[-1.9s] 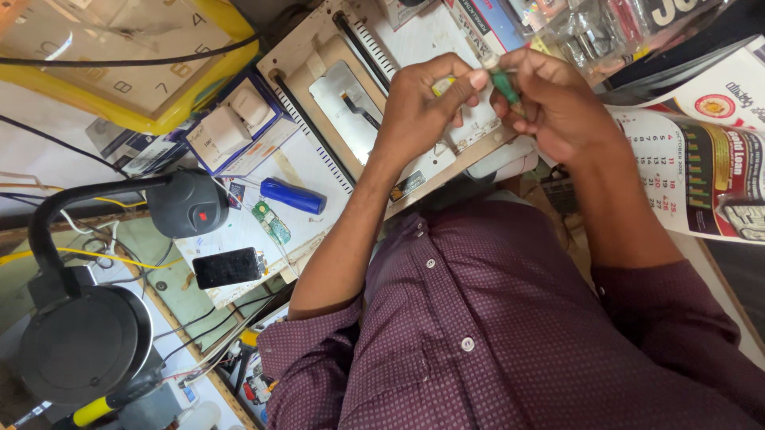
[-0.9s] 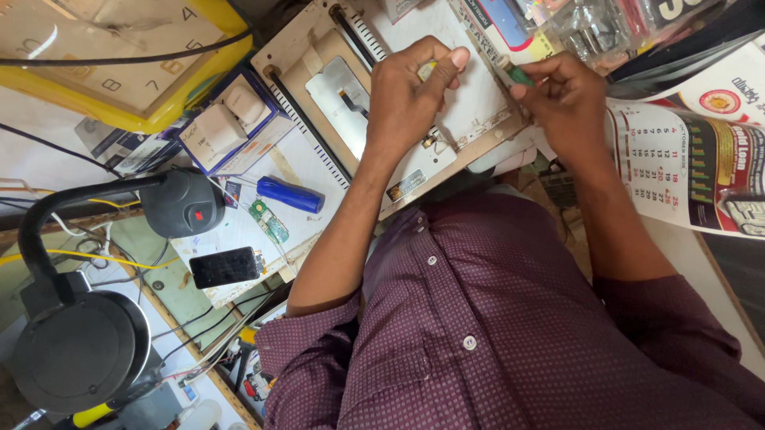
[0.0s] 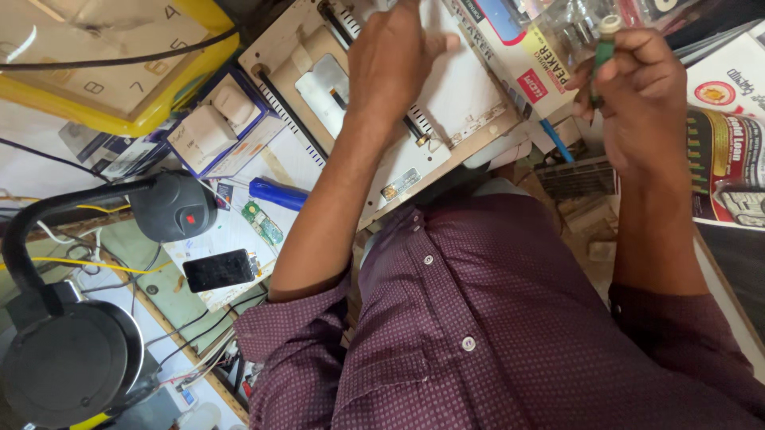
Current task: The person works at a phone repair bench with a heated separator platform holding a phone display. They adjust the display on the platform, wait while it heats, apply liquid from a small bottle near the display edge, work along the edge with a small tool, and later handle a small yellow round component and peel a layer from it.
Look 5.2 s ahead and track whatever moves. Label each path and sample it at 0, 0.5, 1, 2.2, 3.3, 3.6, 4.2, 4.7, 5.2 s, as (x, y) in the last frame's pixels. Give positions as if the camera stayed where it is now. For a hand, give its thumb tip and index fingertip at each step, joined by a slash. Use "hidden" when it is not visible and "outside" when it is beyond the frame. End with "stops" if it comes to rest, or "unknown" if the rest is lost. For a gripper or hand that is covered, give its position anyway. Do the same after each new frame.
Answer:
green-handled tool with white cap: (604, 53) (597, 63) (447, 106) hidden (376, 163) (374, 158) (364, 128) (371, 186) (379, 185)
small yellow wire spool: (388, 41) (369, 27) (375, 134) (310, 240) (290, 228) (285, 232) (334, 234) (336, 231) (338, 228)
left hand: (453, 35)/(421, 12) (385, 27)/outside (402, 132)/(381, 70) (332, 239)/(327, 232) (312, 215)/(305, 206) (308, 218)/(301, 211) (345, 224)/(351, 214) (334, 185)/(334, 178) (343, 211)/(342, 202)
right hand: (604, 65)/(606, 58) (564, 73)/(573, 53) (420, 135)/(410, 85) (339, 224)/(315, 199) (349, 165)/(358, 183) (352, 154)/(361, 173) (347, 139)/(346, 131) (370, 201)/(365, 189) (383, 196)/(383, 188)

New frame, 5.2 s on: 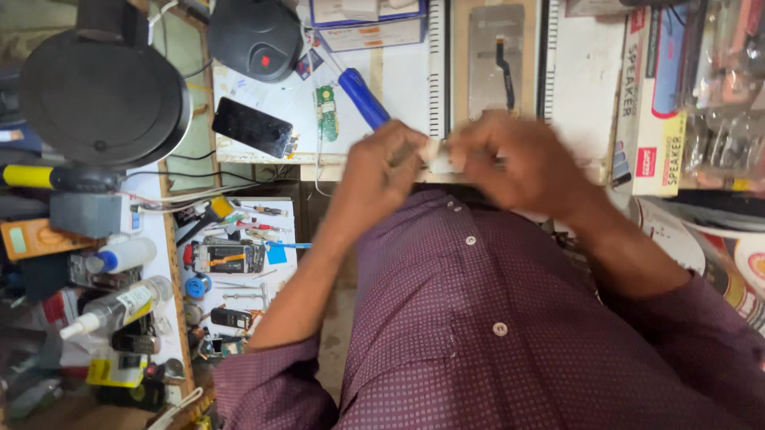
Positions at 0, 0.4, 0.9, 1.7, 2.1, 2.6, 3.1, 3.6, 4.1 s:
green-handled tool with white cap: (460, 150) (462, 173) (467, 183) (511, 122) (511, 128) (525, 106) (551, 61) (567, 41) (513, 85)
small yellow wire spool: (394, 163) (401, 161) (411, 153) (446, 168) hidden hidden hidden hidden (469, 117)
left hand: (417, 150)/(423, 141) (423, 158)/(431, 151) (438, 156)/(446, 149) (449, 150)/(485, 128) (458, 153)/(476, 162) (460, 134)/(471, 150) (459, 103)/(463, 127) (458, 92)/(458, 117) (480, 105)/(479, 100)
right hand: (459, 162)/(460, 155) (453, 181)/(456, 169) (468, 195)/(462, 180) (517, 113)/(499, 110) (516, 115)/(498, 112) (533, 90)/(515, 87) (565, 47)/(551, 48) (585, 22)/(555, 17) (521, 82)/(519, 73)

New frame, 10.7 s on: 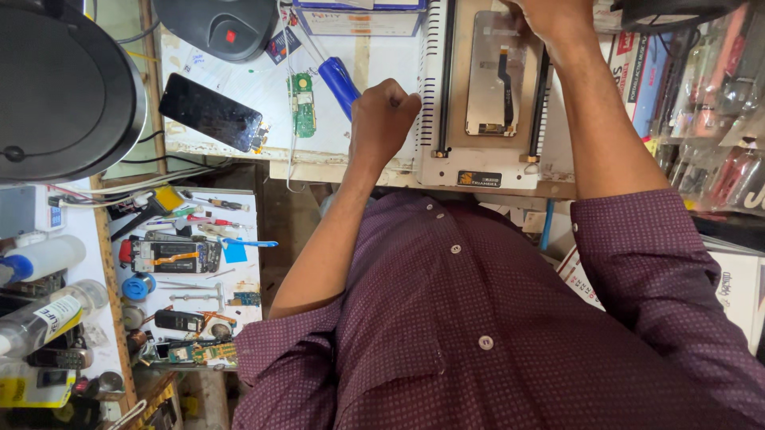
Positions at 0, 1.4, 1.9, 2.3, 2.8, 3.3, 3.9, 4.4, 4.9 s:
green-handled tool with white cap: hidden hidden hidden hidden (572, 27) (569, 52) (540, 22) (565, 24) (555, 43)
left hand: (415, 96)/(403, 110) (416, 92)/(408, 110) (427, 59)/(416, 75) (421, 49)/(412, 61) (415, 18)/(404, 22) (425, 18)/(416, 22) (402, 65)/(391, 78) (419, 77)/(411, 87) (416, 61)/(407, 68)

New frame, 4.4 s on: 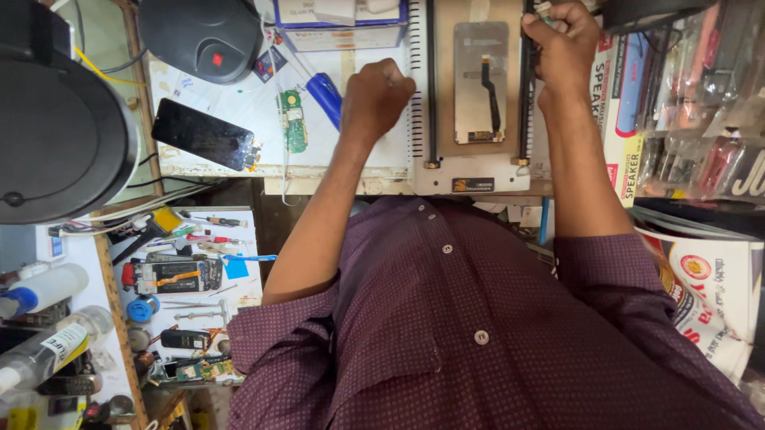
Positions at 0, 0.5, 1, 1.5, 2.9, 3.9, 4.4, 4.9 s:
green-handled tool with white cap: (547, 20) (538, 39) (528, 59) (526, 90) (515, 85) (513, 74) (522, 136) (521, 86)
left hand: (408, 81)/(401, 91) (404, 65)/(394, 73) (388, 64)/(378, 72) (389, 43)/(382, 50) (375, 101)/(374, 122) (371, 120)/(356, 135) (395, 68)/(379, 78) (385, 130)/(372, 145)
right hand: (528, 17)/(545, 17) (535, 29)/(550, 36) (523, 28)/(527, 36) (526, 64)/(524, 75) (510, 51)/(507, 45) (505, 70)/(503, 61) (517, 130)/(513, 125) (501, 85)/(509, 81)

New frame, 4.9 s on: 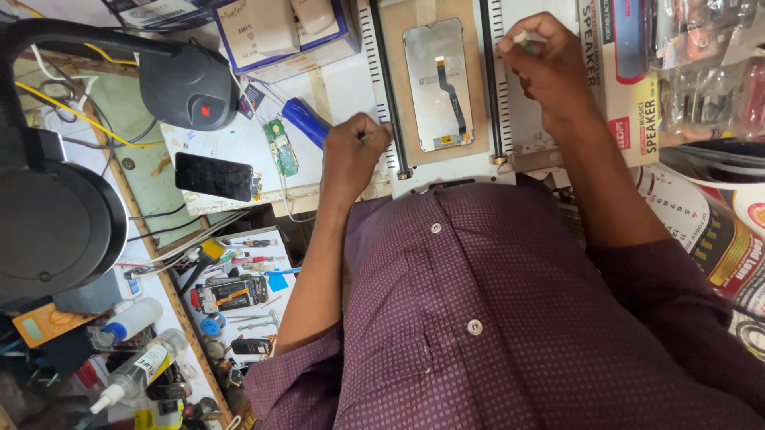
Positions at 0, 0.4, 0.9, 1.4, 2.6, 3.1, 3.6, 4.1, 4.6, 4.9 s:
green-handled tool with white cap: (526, 43) (518, 42) (565, 77) (516, 33) (556, 51) (428, 108) (451, 129) (485, 98) (485, 108) (475, 164)
left hand: (387, 127)/(379, 144) (359, 116)/(352, 134) (393, 70)/(381, 87) (380, 147)/(373, 163) (332, 149)/(322, 146) (390, 134)/(382, 131) (383, 118)/(375, 113) (395, 139)/(397, 138) (414, 161)/(411, 155) (413, 139)/(413, 139)
right hand: (502, 49)/(512, 41) (496, 46)/(501, 44) (550, 79)/(551, 83) (502, 35)/(513, 36) (554, 58)/(551, 27) (418, 135)/(399, 98) (429, 144)/(426, 136) (480, 88)/(480, 91) (457, 113)/(456, 109) (449, 173)/(449, 164)

